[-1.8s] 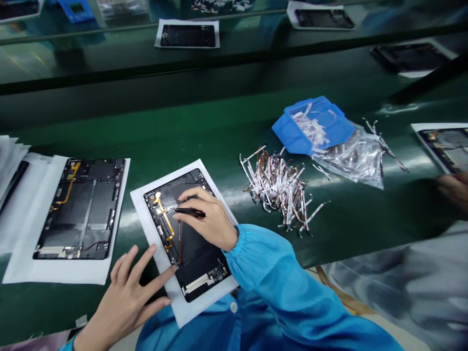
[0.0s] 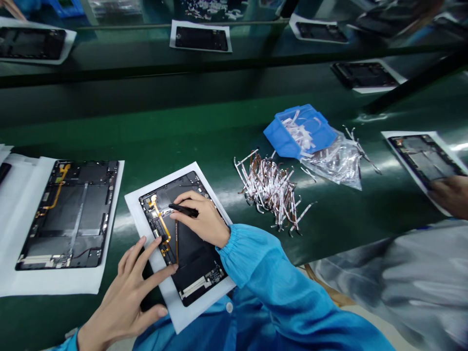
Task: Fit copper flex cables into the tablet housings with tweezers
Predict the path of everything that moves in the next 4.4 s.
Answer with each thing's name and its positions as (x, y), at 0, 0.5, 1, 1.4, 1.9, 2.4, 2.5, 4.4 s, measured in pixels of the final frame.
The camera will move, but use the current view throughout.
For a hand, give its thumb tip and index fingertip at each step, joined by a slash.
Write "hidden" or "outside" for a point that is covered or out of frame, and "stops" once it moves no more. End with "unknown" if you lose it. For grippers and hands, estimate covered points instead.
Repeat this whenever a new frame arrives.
copper flex cable: (176, 240) (176, 238) (176, 238) (176, 239) (175, 236) (176, 235) (176, 236) (182, 254)
left hand: (168, 304)/(176, 263) (164, 282)/(180, 259) (160, 280)/(180, 259) (165, 284)/(180, 259) (175, 261)/(178, 234) (172, 236)/(174, 213) (170, 237)/(174, 213) (241, 340)/(231, 313)
right hand: (171, 214)/(171, 211) (172, 209)/(174, 211) (172, 210)/(173, 211) (172, 211)/(173, 211) (176, 203)/(178, 205) (179, 203)/(180, 204) (178, 203)/(180, 204) outside

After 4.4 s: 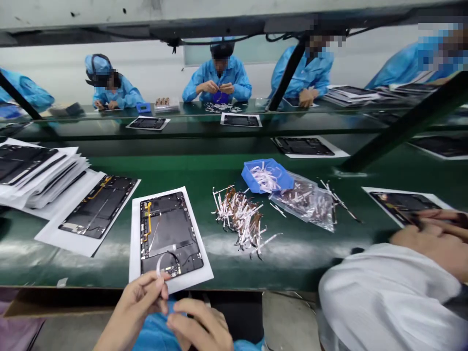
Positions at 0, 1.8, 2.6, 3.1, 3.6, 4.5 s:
black tweezers: hidden (184, 260) (277, 166) (187, 243) (186, 248) (186, 248)
white backing strip: (161, 260) (172, 261) hidden hidden hidden hidden
right hand: (178, 326)/(170, 318) (195, 255)/(184, 255) (275, 167)/(269, 164) (189, 236)/(183, 229) (196, 239)/(183, 231) (200, 242)/(183, 231)

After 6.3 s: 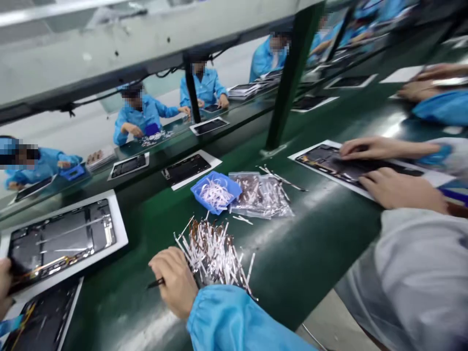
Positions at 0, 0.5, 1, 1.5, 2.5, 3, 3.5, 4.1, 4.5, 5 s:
black tweezers: (156, 284) (154, 278) (155, 269) (146, 271) (117, 278) (226, 306) (203, 255) (212, 245) outside outside
black tablet housing with white sheet: (106, 273) (96, 223) (35, 266) stops
black tablet housing with white sheet: (187, 169) (187, 169) (187, 169) (174, 182) (114, 269) (147, 349) outside outside outside outside
right hand: (157, 266)/(148, 270) (163, 268)/(153, 269) (160, 262)/(148, 263) (158, 211)/(159, 204) (103, 271)/(106, 271) (221, 307)/(203, 290) (204, 259)/(207, 256) (198, 249)/(206, 254) outside outside

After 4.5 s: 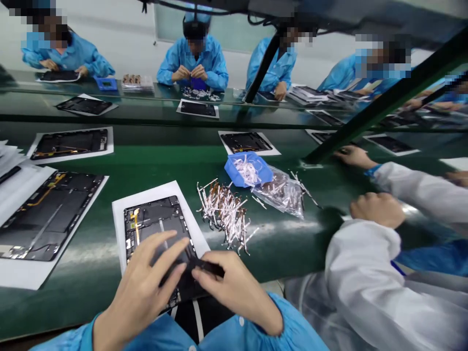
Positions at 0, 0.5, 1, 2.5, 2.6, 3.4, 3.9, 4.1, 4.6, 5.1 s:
black tweezers: (207, 267) (217, 260) (215, 264) (192, 278) (187, 276) (163, 262) stops
copper flex cable: hidden (182, 250) (176, 241) (169, 266) (164, 263) (151, 251) (147, 255) (147, 254) (152, 248) (150, 252)
left hand: (175, 263)/(185, 246) (176, 278)/(179, 284) (185, 254)/(183, 260) (152, 306)/(159, 291) (139, 300)/(144, 287) (129, 280)/(127, 279) stops
right hand: (200, 265)/(210, 276) (205, 263)/(196, 264) (199, 268)/(201, 261) (172, 281)/(180, 282) (164, 277)/(172, 279) (141, 264)/(148, 266) (141, 264)/(150, 266) (142, 264)/(150, 265) (142, 264)/(147, 266) (141, 265)/(145, 267)

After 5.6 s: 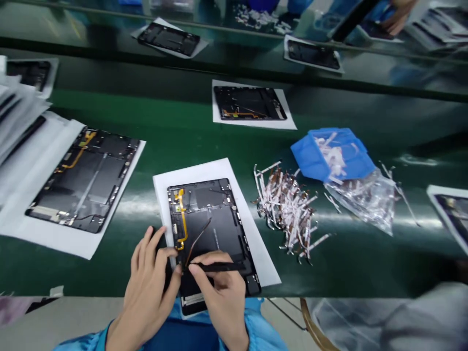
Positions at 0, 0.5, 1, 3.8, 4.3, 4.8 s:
black tweezers: (217, 267) (205, 243) (216, 269) (340, 291) (415, 145) (204, 274)
left hand: (172, 267)/(176, 255) (157, 305)/(172, 299) (152, 334)/(171, 309) (183, 273)/(190, 254) unknown
right hand: (192, 268)/(199, 270) (182, 240)/(188, 239) (202, 256)/(196, 260) (310, 254)/(305, 259) (391, 155)/(379, 141) (204, 266)/(190, 271)

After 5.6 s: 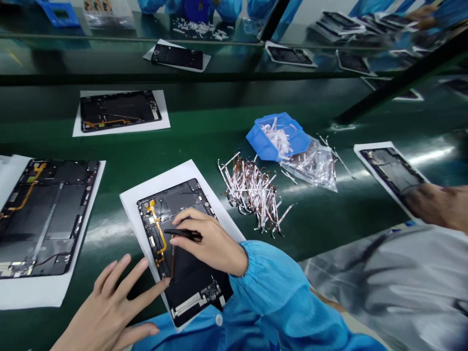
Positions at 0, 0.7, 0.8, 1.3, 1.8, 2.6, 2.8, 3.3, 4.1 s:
black tweezers: (184, 234) (181, 230) (181, 231) (183, 232) (182, 231) (178, 220) (178, 217) stops
left hand: (156, 323)/(168, 285) (159, 327)/(171, 277) (159, 320)/(172, 276) (158, 301)/(177, 273) (152, 297)/(176, 273) (166, 274)/(172, 241) (162, 249)/(167, 226) (161, 238)/(161, 226) (163, 238)/(161, 225)
right hand: (170, 239)/(169, 235) (171, 235)/(170, 231) (171, 235)/(169, 231) (171, 236)/(173, 232) (172, 232)/(173, 230) (169, 222)/(169, 219) (169, 218)/(169, 216) (173, 216)/(169, 217) (172, 216)/(171, 216)

